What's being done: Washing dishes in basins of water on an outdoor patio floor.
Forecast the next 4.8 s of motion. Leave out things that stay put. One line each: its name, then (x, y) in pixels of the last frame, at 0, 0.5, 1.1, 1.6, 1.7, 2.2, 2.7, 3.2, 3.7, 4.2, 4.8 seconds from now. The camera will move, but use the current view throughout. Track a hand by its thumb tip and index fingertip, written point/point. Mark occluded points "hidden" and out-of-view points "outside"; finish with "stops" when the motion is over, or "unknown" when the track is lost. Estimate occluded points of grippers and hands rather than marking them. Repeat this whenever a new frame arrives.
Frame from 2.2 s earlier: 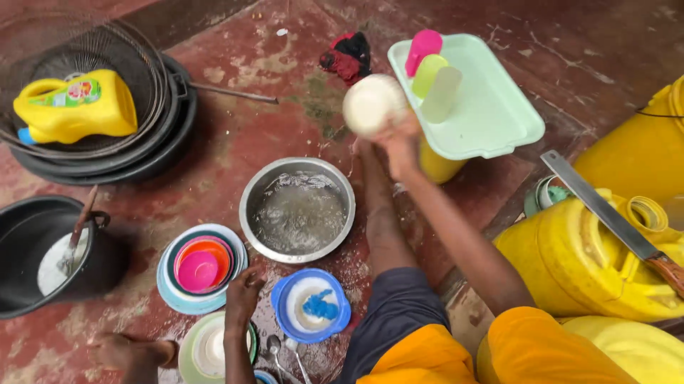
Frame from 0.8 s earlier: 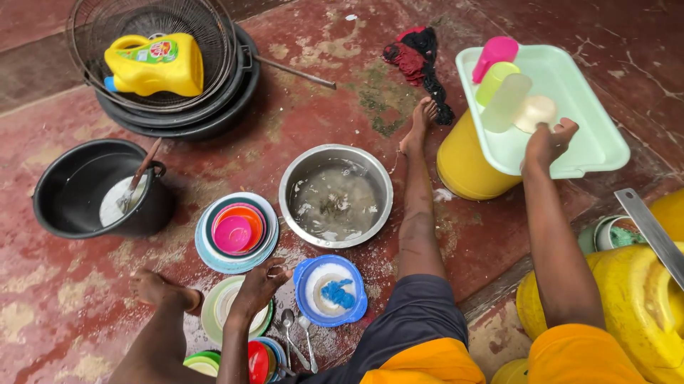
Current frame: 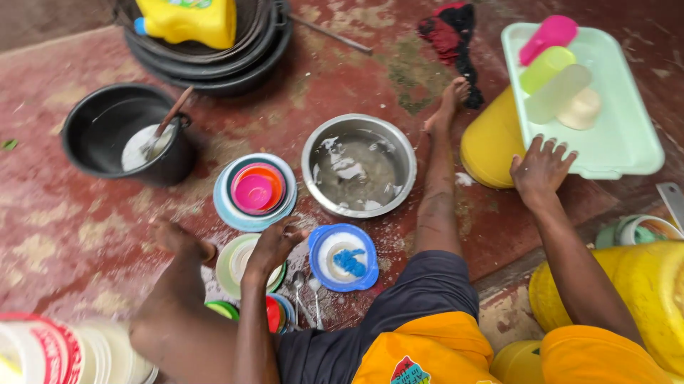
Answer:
small translucent plastic container: (343, 259) (343, 259) (343, 259) (319, 247) (318, 244) (320, 244) (319, 242) (325, 248) (317, 248) (307, 241) (322, 243)
blue scrubbing cloth: (349, 262) (349, 262) (349, 262) (328, 250) (329, 247) (325, 249) (324, 223) (325, 261) (318, 271) (321, 269) (325, 266)
left hand: (307, 234)/(299, 218) (279, 240)/(267, 232) (309, 332)/(306, 327) (313, 246)/(292, 244) (308, 240)/(297, 241) (296, 236)/(310, 237) (290, 236)/(307, 238) (300, 232)/(307, 250) (300, 239)/(306, 239) (295, 237)/(297, 232) (304, 235)/(312, 233)
right hand: (515, 159)/(541, 138) (344, 255)/(340, 243) (348, 244)/(349, 240) (338, 240)/(334, 240) (338, 239)/(333, 240) (319, 255)/(315, 249) (321, 225)/(310, 213) (317, 281)/(310, 265) (312, 278)/(300, 263) (333, 267)/(308, 260) (327, 280)/(313, 266)

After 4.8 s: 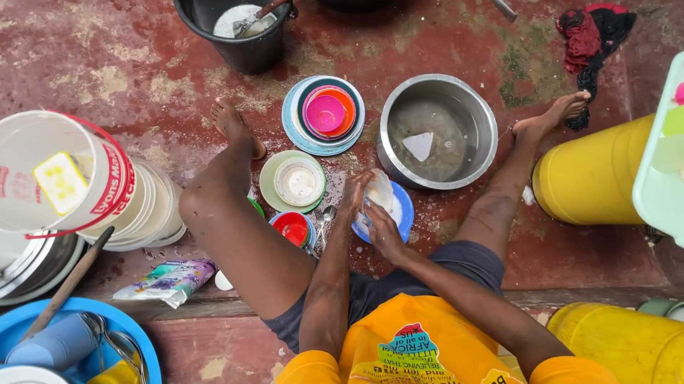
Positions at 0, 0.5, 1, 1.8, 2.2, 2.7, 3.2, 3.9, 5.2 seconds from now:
small translucent plastic container: (377, 191) (379, 185) (374, 199) (389, 197) (377, 202) (382, 193) (389, 195) (382, 186) (363, 200)
blue scrubbing cloth: (364, 213) (369, 195) (382, 180) (395, 188) (401, 192) (386, 197) (394, 179) (404, 186) (383, 207)
left hand: (370, 175)/(377, 176) (374, 179)/(372, 171) (372, 174)/(380, 173) (382, 196)/(382, 193) (385, 206)/(378, 191) (387, 202)/(391, 192) (402, 211)/(399, 199) (379, 180)/(384, 173) (367, 182)/(372, 183)
right hand: (373, 225)/(366, 206) (378, 219)/(361, 199) (384, 207)/(366, 195) (406, 173)/(401, 175) (405, 183)/(402, 190) (385, 179)/(383, 168) (390, 165)/(383, 166) (412, 171)/(403, 169) (395, 192)/(393, 191)

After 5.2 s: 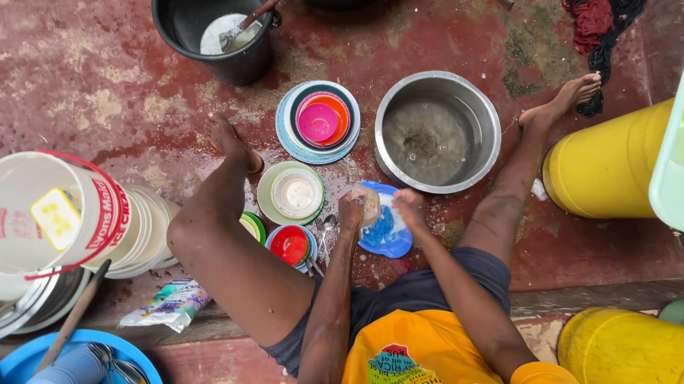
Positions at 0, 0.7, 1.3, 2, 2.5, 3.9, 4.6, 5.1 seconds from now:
small translucent plastic container: (363, 206) (348, 161) (358, 143) (341, 157) (340, 142) (315, 104) (352, 117) (423, 123)
left hand: (363, 193)/(368, 194) (342, 156)/(347, 156) (356, 149)/(356, 143) (323, 152)/(326, 138) (336, 138)/(326, 129) (285, 110)/(301, 107) (347, 120)/(352, 111) (411, 114)/(408, 106)
right hand: (395, 198)/(394, 196) (411, 149)/(410, 149) (368, 127)/(360, 128) (419, 152)/(422, 150) (335, 161)/(330, 153) (339, 94)/(329, 94) (408, 129)/(403, 136) (437, 133)/(434, 100)

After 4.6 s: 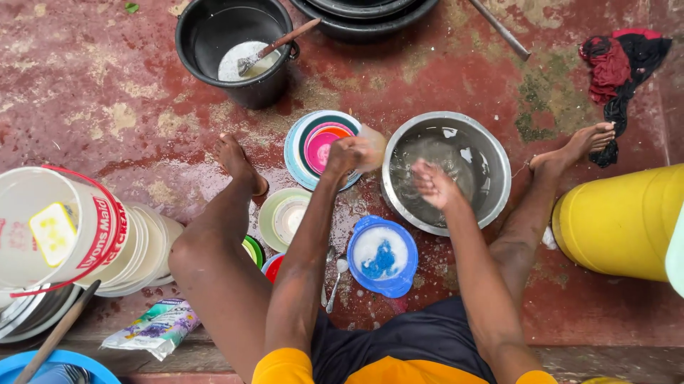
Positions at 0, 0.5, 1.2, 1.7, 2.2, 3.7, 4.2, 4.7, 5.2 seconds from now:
small translucent plastic container: (368, 148) (438, 160) (439, 179) (417, 173) hidden (467, 150) (422, 196) (459, 147) (458, 214)
left hand: (363, 151)/(368, 142) (427, 151)/(425, 142) (426, 187)/(415, 172) (414, 178)/(404, 164) (443, 148)/(446, 144) (431, 168)/(430, 147) (408, 195)/(406, 187) (359, 225)/(355, 206) (359, 229)/(352, 209)
right hand: (422, 163)/(417, 170) (452, 171)/(451, 139) (441, 177)/(446, 174) (460, 203)/(456, 206) (454, 159)/(435, 137) (489, 156)/(492, 139) (446, 205)/(444, 205) (480, 162)/(483, 160) (471, 232)/(471, 225)

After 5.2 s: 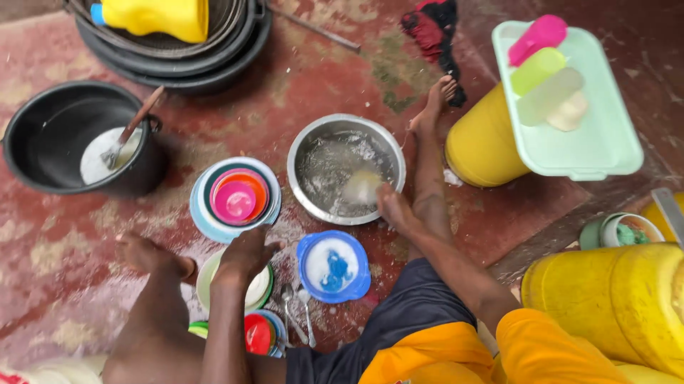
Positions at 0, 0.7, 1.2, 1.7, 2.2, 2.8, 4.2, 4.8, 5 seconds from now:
small translucent plastic container: (362, 189) (633, 92) hidden hidden hidden hidden hidden hidden hidden
blue scrubbing cloth: (336, 270) (336, 270) (336, 270) (336, 270) (336, 270) (336, 270) (292, 242) (287, 256) (285, 254)
small pink bowl: (234, 201) (234, 201) (234, 201) (234, 201) (251, 195) (269, 208) (297, 229) (287, 237) (284, 240)
left hand: (282, 243)/(268, 231) (279, 245)/(264, 227) (276, 256)/(258, 241) (284, 240)/(261, 223) (290, 236)/(269, 221) (260, 194)/(249, 188) (270, 220)/(275, 212) (270, 226)/(275, 222) (270, 229)/(273, 222)
right hand: (379, 198)/(376, 192) (444, 76)/(454, 78) (399, 89)/(452, 80) (399, 121)/(419, 127) (271, 194)/(277, 194) (303, 197)/(304, 201) (298, 249)/(292, 225) (308, 261)/(285, 255) (296, 261)/(288, 254)

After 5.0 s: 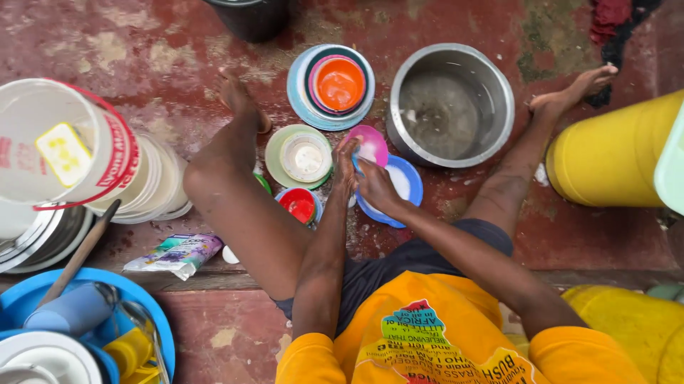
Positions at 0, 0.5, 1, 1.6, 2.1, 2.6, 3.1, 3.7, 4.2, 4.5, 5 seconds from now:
blue scrubbing cloth: (357, 163) (363, 149) (356, 137) (353, 137) (310, 149) (283, 156) (297, 150) (302, 145) (298, 145) stops
small pink bowl: (366, 148) (369, 133) (357, 119) (360, 122) (314, 133) (283, 139) (298, 149) (304, 141) (302, 133) (298, 132) (296, 146)
left hand: (354, 135)/(357, 132) (356, 125)/(358, 119) (349, 118)/(349, 111) (346, 109)/(351, 105) (300, 125)/(303, 117) (269, 135)/(271, 131) (284, 135)/(292, 130) (282, 129)/(292, 124) (289, 130)/(287, 125) (282, 130)/(279, 124) (280, 125)/(287, 122)
right hand: (363, 174)/(358, 165) (378, 160)/(364, 149) (364, 156)/(359, 145) (367, 156)/(353, 135) (332, 160)/(309, 149) (292, 174)/(287, 166) (324, 162)/(303, 156) (325, 161)/(299, 151) (308, 169)/(293, 159) (303, 170)/(288, 160) (313, 160)/(295, 149)

